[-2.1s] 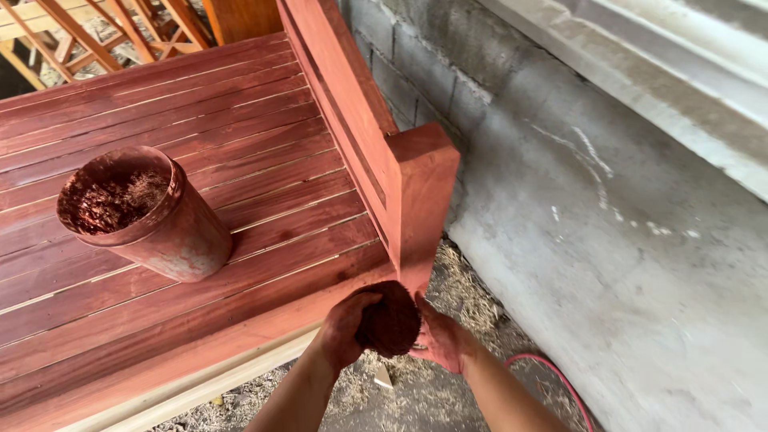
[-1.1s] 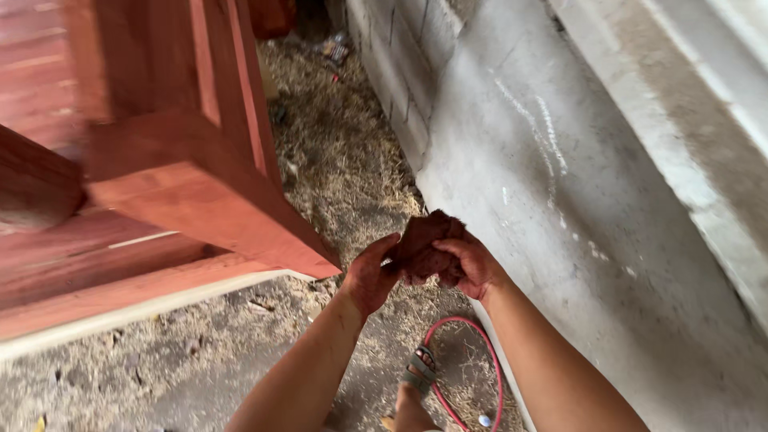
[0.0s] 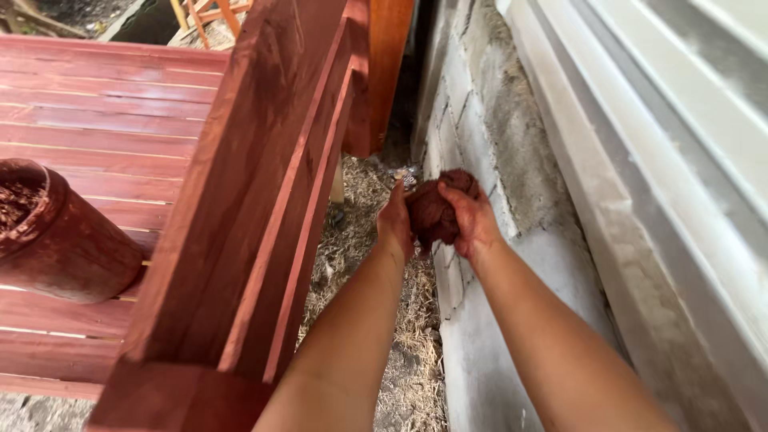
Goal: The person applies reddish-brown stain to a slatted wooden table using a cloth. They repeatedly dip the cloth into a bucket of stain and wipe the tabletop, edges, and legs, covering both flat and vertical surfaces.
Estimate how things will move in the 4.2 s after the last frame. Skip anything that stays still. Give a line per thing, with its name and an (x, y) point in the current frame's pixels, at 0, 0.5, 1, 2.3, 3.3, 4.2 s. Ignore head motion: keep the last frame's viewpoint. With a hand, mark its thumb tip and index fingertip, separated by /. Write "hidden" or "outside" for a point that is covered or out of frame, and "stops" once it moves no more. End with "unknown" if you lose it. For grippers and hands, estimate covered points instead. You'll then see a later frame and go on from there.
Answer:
dark red stained cloth: (436, 209) (416, 187) (365, 177) (347, 215) (332, 279) (304, 419)
left hand: (399, 184)/(417, 193) (402, 173)/(413, 188) (358, 171)/(358, 179) (336, 248)/(324, 236) (325, 311)/(300, 287) outside
right hand: (442, 182)/(451, 170) (421, 165)/(422, 162) (358, 165)/(349, 170) (331, 203)/(325, 228) (320, 271)/(326, 276) (299, 417)/(282, 425)

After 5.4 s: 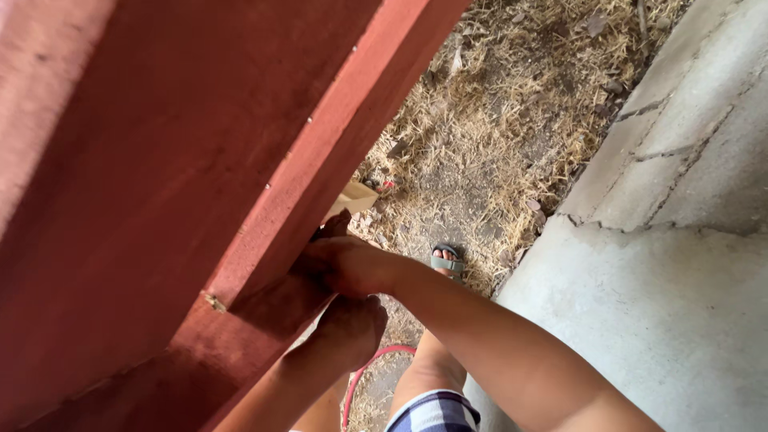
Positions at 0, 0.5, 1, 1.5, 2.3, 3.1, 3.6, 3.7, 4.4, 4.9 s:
dark red stained cloth: (318, 252) (336, 241) (327, 244) (346, 236) (341, 239) (347, 274) (486, 92) outside outside outside
left hand: (369, 323)/(360, 313) (367, 342)/(367, 334) (371, 345)/(372, 333) (365, 355)/(373, 334) (368, 358)/(380, 334) (378, 359)/(397, 335) (447, 154)/(456, 142) (496, 44)/(506, 45) outside outside
right hand: (326, 276)/(291, 262) (358, 263)/(339, 253) (341, 289)/(300, 268) (350, 251)/(340, 239) (352, 261)/(339, 248) (363, 279)/(338, 255) (514, 60)/(508, 10) outside outside outside

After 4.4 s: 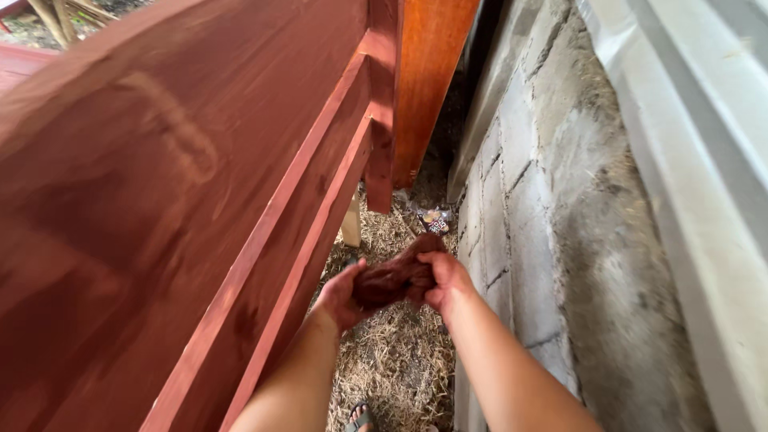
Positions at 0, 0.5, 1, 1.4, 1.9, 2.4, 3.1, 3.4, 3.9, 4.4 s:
dark red stained cloth: (396, 278) (406, 241) (393, 176) (398, 204) (402, 195) (416, 207) (452, 68) outside outside (262, 20)
left hand: (359, 259)/(382, 266) (390, 218)/(392, 218) (400, 177)/(375, 160) (400, 202)/(390, 196) (399, 191)/(381, 184) (412, 208)/(391, 197) (460, 5)/outside outside (303, 28)/outside (279, 43)/(245, 2)
right hand: (418, 256)/(419, 251) (422, 227)/(416, 227) (405, 178)/(395, 182) (409, 212)/(402, 203) (411, 194)/(405, 192) (428, 205)/(420, 197) (442, 21)/(437, 30) outside outside outside/(228, 3)

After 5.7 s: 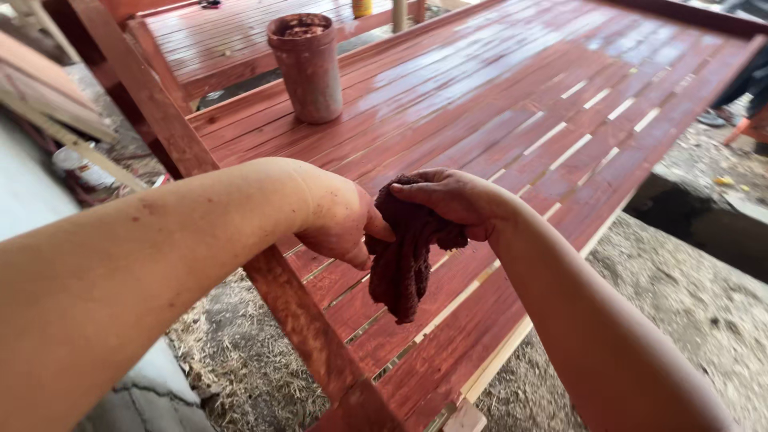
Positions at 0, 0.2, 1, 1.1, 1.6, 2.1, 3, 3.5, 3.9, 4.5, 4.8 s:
dark red stained cloth: (408, 246) (393, 224) (335, 215) (341, 212) (378, 274) (420, 321) outside outside outside outside outside
left hand: (365, 269)/(396, 244) (355, 238)/(363, 225) (320, 205)/(279, 177) (327, 213)/(293, 186) (364, 237)/(300, 214) (420, 369)/(378, 341) outside outside outside outside outside
right hand: (396, 186)/(385, 201) (377, 166)/(366, 182) (306, 171)/(283, 185) (304, 172)/(281, 189) (334, 217)/(324, 239) (389, 302)/(361, 329) outside outside (415, 430)/outside (419, 427)/outside (413, 430)/(395, 429)

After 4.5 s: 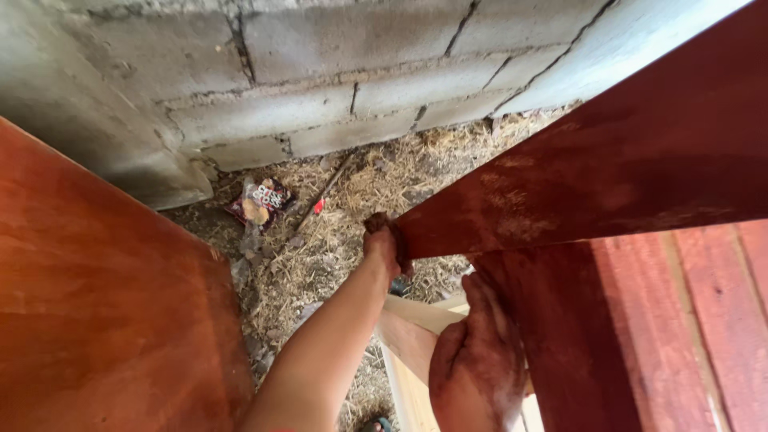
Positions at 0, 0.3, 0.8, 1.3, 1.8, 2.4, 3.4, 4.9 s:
dark red stained cloth: (389, 238) (436, 200) (404, 227) (483, 201) (475, 203) (517, 209) (517, 206) (513, 215)
left hand: (389, 223)/(398, 225) (436, 205)/(433, 197) (405, 211)/(385, 205) (507, 188)/(491, 196) (500, 191)/(491, 203) (520, 220)/(512, 234) (525, 209)/(518, 222) (512, 195)/(509, 202)
right hand: (462, 323)/(473, 278) (453, 312)/(464, 288) (463, 316)/(467, 299) (456, 310)/(468, 291) (454, 306)/(467, 286) (445, 302)/(459, 281) (452, 275)/(468, 259) (442, 302)/(458, 286)

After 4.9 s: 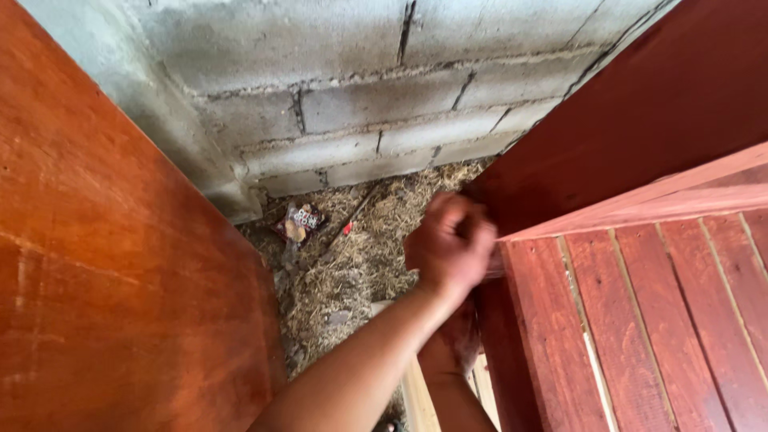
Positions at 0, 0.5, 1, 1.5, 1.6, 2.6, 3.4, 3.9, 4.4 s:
dark red stained cloth: (478, 234) (479, 211) (482, 198) (484, 203) (449, 226) (413, 285) (443, 281) (422, 286) (443, 282)
left hand: (477, 221)/(475, 225) (485, 199)/(484, 202) (482, 192)/(479, 196) (485, 196)/(483, 206) (456, 208)/(460, 214) (406, 248)/(411, 254) (423, 250)/(441, 247) (412, 267)/(428, 261) (436, 257)/(445, 257)
right hand: (436, 301)/(448, 290) (435, 308)/(446, 297) (436, 311)/(449, 297) (434, 309)/(449, 298) (438, 309)/(447, 298) (446, 322)/(454, 312) (448, 325)/(457, 314) (456, 326)/(459, 316) (448, 325)/(456, 313)

